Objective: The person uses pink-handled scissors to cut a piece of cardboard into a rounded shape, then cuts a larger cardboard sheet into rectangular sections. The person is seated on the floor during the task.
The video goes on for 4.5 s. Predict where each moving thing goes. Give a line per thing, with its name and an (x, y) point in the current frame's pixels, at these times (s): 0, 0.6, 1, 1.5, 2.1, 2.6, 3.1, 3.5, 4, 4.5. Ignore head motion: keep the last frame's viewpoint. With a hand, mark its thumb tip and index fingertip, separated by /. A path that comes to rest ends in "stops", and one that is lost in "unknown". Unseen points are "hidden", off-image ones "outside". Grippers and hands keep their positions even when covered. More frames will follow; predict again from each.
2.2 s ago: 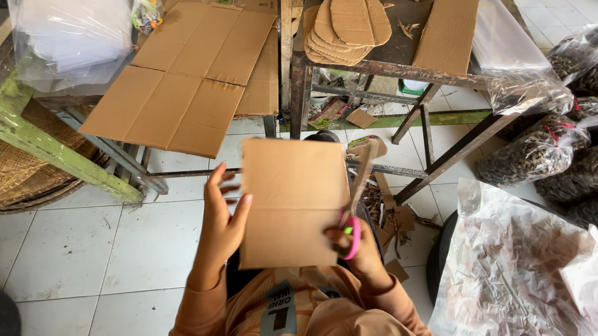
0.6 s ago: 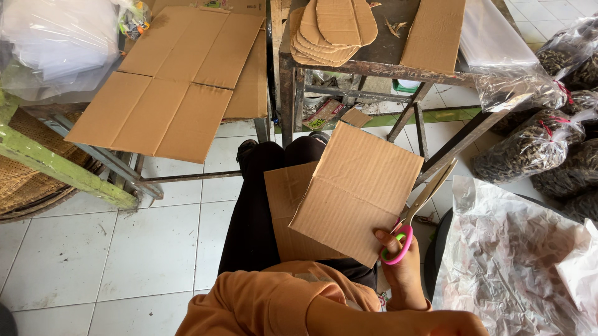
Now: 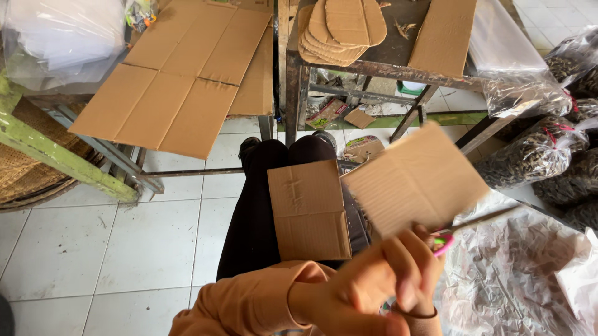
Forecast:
pink-handled scissors: (450, 232) (419, 231) (420, 228) (483, 235) (490, 236) (493, 240) (496, 236) (483, 235) (402, 230) (355, 245)
small creased light-brown cardboard piece: (416, 182) (376, 194) (363, 189) (379, 206) (383, 212) (382, 210) (383, 210) (373, 204) (314, 170) (318, 173)
left hand: (423, 322)/(432, 307) (354, 232)/(363, 231) (346, 238)/(347, 246) (349, 253)/(352, 255) (353, 257)/(358, 252) (350, 249)/(355, 247) (352, 252)/(357, 252) (349, 250)/(345, 259) (317, 230)/(323, 234) (321, 231)/(328, 242)
right hand: (425, 229)/(420, 225) (392, 233)/(396, 237) (386, 235)/(389, 239) (455, 230)/(451, 229) (460, 229)/(458, 228) (455, 230)/(459, 230) (460, 228)/(460, 227) (450, 226)/(452, 226) (399, 242)/(378, 234) (353, 272)/(332, 247)

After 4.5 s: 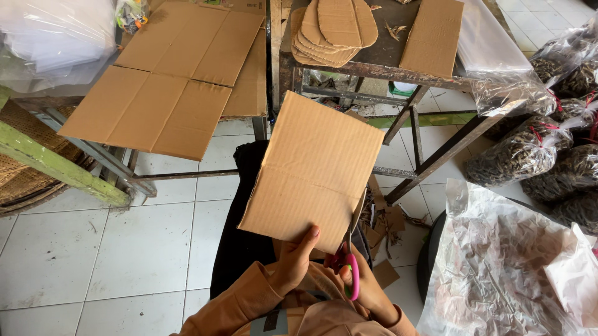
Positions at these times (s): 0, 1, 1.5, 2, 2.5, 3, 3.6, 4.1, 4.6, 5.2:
pink-handled scissors: (349, 245) (426, 226) (356, 234) (359, 227) (349, 231) (365, 229) (375, 228) (384, 227) (392, 221) (401, 227)
small creased light-brown cardboard piece: (312, 174) (335, 181) (299, 168) (314, 176) (304, 171) (325, 178) (338, 183) (346, 188) (339, 188) (343, 191)
left hand: (316, 231)/(323, 242) (334, 237)/(331, 250) (310, 226)/(309, 240) (321, 234)/(328, 231) (311, 231)/(319, 231) (328, 234)/(338, 236) (338, 235)/(343, 241) (343, 240)/(346, 246) (328, 237)/(331, 232) (322, 237)/(326, 226)
right hand: (348, 271)/(327, 247) (443, 234)/(392, 219) (358, 261)/(336, 247) (352, 245)/(343, 240) (344, 255)/(332, 229) (358, 243)/(344, 245) (372, 241)/(354, 242) (379, 233)/(363, 236) (397, 232)/(364, 235) (401, 241)/(376, 236)

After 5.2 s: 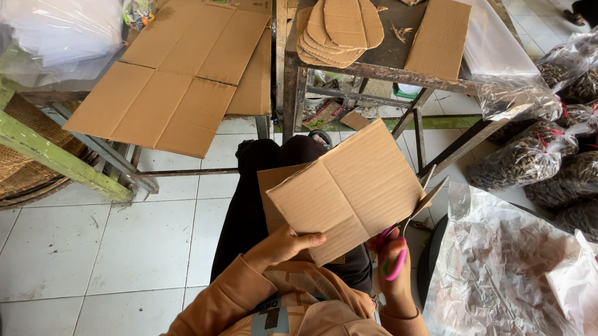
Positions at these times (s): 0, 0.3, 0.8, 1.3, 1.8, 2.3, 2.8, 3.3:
pink-handled scissors: (404, 229) (398, 230) (396, 235) (387, 231) (384, 238) (373, 237) (374, 239) (388, 243)
small creased light-brown cardboard piece: (347, 191) (339, 183) (344, 157) (347, 149) (344, 167) (319, 163) (327, 172) (340, 182)
left hand: (324, 237)/(328, 225) (308, 226)/(313, 211) (298, 177)/(308, 161) (323, 227)/(349, 194) (362, 223)/(366, 218) (342, 203)/(346, 199) (350, 218)/(354, 216) (356, 239)/(356, 230)
right hand: (403, 243)/(378, 237) (399, 245)/(373, 243) (389, 250)/(375, 252) (380, 245)/(367, 245) (383, 246)/(363, 244) (371, 256)/(357, 241) (367, 255)/(354, 250) (387, 244)/(358, 239)

